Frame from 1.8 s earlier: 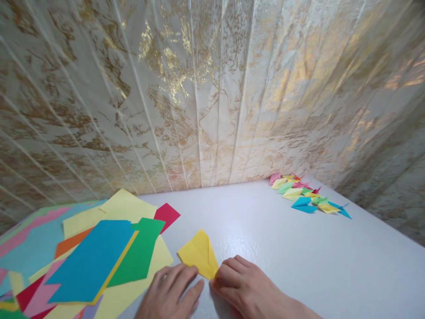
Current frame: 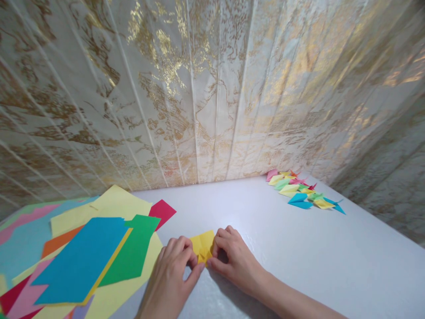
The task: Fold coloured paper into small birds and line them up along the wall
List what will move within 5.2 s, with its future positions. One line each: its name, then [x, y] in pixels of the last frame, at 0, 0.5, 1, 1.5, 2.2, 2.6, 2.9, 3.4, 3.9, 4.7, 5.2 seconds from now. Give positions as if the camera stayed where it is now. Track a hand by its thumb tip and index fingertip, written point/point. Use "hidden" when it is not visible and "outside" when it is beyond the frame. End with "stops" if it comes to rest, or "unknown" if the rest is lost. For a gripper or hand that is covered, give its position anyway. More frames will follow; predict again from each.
yellow folded paper: [203, 246] [202, 248] [202, 249] [203, 249] [203, 250] [203, 256] [203, 261] [202, 264] [202, 257] stops
left hand: [197, 261]/[193, 271] [196, 260]/[195, 258] [197, 259]/[199, 254] [194, 261]/[198, 256] [191, 265]/[201, 251] [187, 278]/[196, 273] [182, 285]/[194, 283] [184, 287]/[198, 287] [187, 276]/[194, 281] [193, 265]/[191, 272] [192, 266]/[197, 259]
right hand: [212, 262]/[216, 263] [211, 261]/[213, 258] [211, 256]/[212, 257] [216, 261]/[211, 250] [220, 258]/[206, 264] [218, 271]/[212, 272] [219, 271]/[211, 278] [217, 285]/[203, 285] [209, 289]/[204, 282] [210, 270]/[214, 274] [209, 269]/[210, 263]

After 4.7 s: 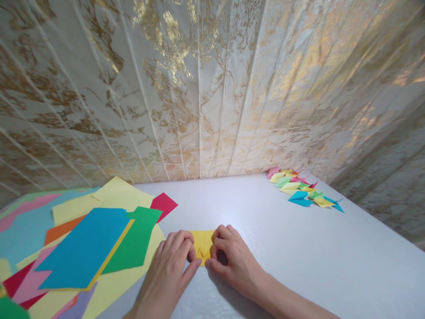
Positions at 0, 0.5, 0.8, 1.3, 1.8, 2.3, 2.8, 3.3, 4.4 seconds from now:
left hand: [194, 257]/[192, 263] [193, 257]/[198, 251] [193, 255]/[201, 246] [193, 256]/[200, 250] [190, 259]/[200, 247] [188, 263]/[201, 265] [182, 278]/[203, 271] [191, 275]/[206, 264] [200, 269]/[206, 269]
right hand: [211, 262]/[215, 265] [210, 260]/[211, 255] [209, 258]/[210, 253] [203, 260]/[209, 253] [222, 263]/[204, 244] [208, 264]/[207, 268] [207, 253]/[207, 254] [211, 255]/[209, 247] [215, 258]/[210, 258]

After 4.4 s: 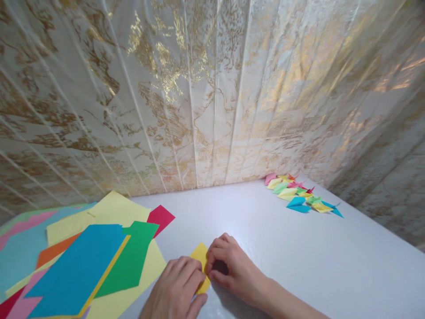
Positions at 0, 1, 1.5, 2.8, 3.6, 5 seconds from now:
left hand: [198, 287]/[204, 286] [197, 283]/[200, 295] [199, 285]/[205, 284] [196, 273]/[196, 286] [200, 269]/[201, 280] [199, 272]/[199, 282]
right hand: [214, 272]/[208, 274] [210, 284]/[209, 284] [217, 267]/[206, 276] [211, 281]/[209, 282] [214, 291]/[201, 289] [218, 297]/[206, 291]

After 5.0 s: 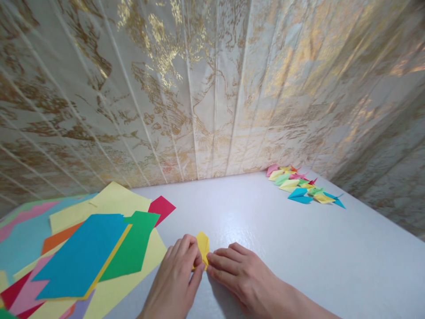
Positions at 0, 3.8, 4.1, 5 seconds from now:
right hand: [218, 282]/[206, 278] [207, 270]/[209, 271] [206, 269]/[207, 271] [218, 272]/[208, 263]

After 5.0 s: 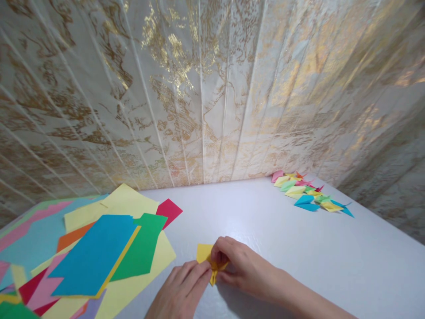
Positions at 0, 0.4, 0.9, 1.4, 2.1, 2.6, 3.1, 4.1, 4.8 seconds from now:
left hand: [192, 290]/[213, 271] [192, 291]/[215, 273] [197, 289]/[215, 277] [194, 292]/[214, 274] [201, 292]/[216, 276] [201, 293]/[215, 278] [200, 292]/[215, 278] [196, 300]/[210, 286] [200, 300]/[217, 288]
right hand: [226, 277]/[216, 267] [225, 269]/[215, 268] [226, 266]/[216, 271] [225, 275]/[218, 285] [226, 281]/[216, 283] [230, 283]/[217, 282] [231, 281]/[216, 281] [224, 292]/[216, 288] [244, 263]/[237, 271]

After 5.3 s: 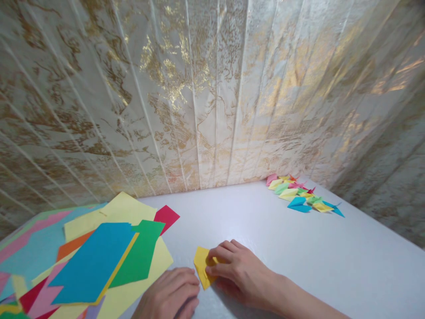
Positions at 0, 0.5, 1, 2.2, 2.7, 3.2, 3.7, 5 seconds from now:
yellow folded paper: [203, 266] [203, 265] [204, 263] [216, 289] [217, 280] [222, 283] [212, 285] [213, 287]
right hand: [217, 281]/[207, 279] [214, 286]/[216, 289] [217, 282]/[212, 284] [209, 281]/[215, 284] [222, 294]/[215, 279] [239, 284]/[226, 284] [217, 290]/[217, 294] [219, 279]/[214, 282]

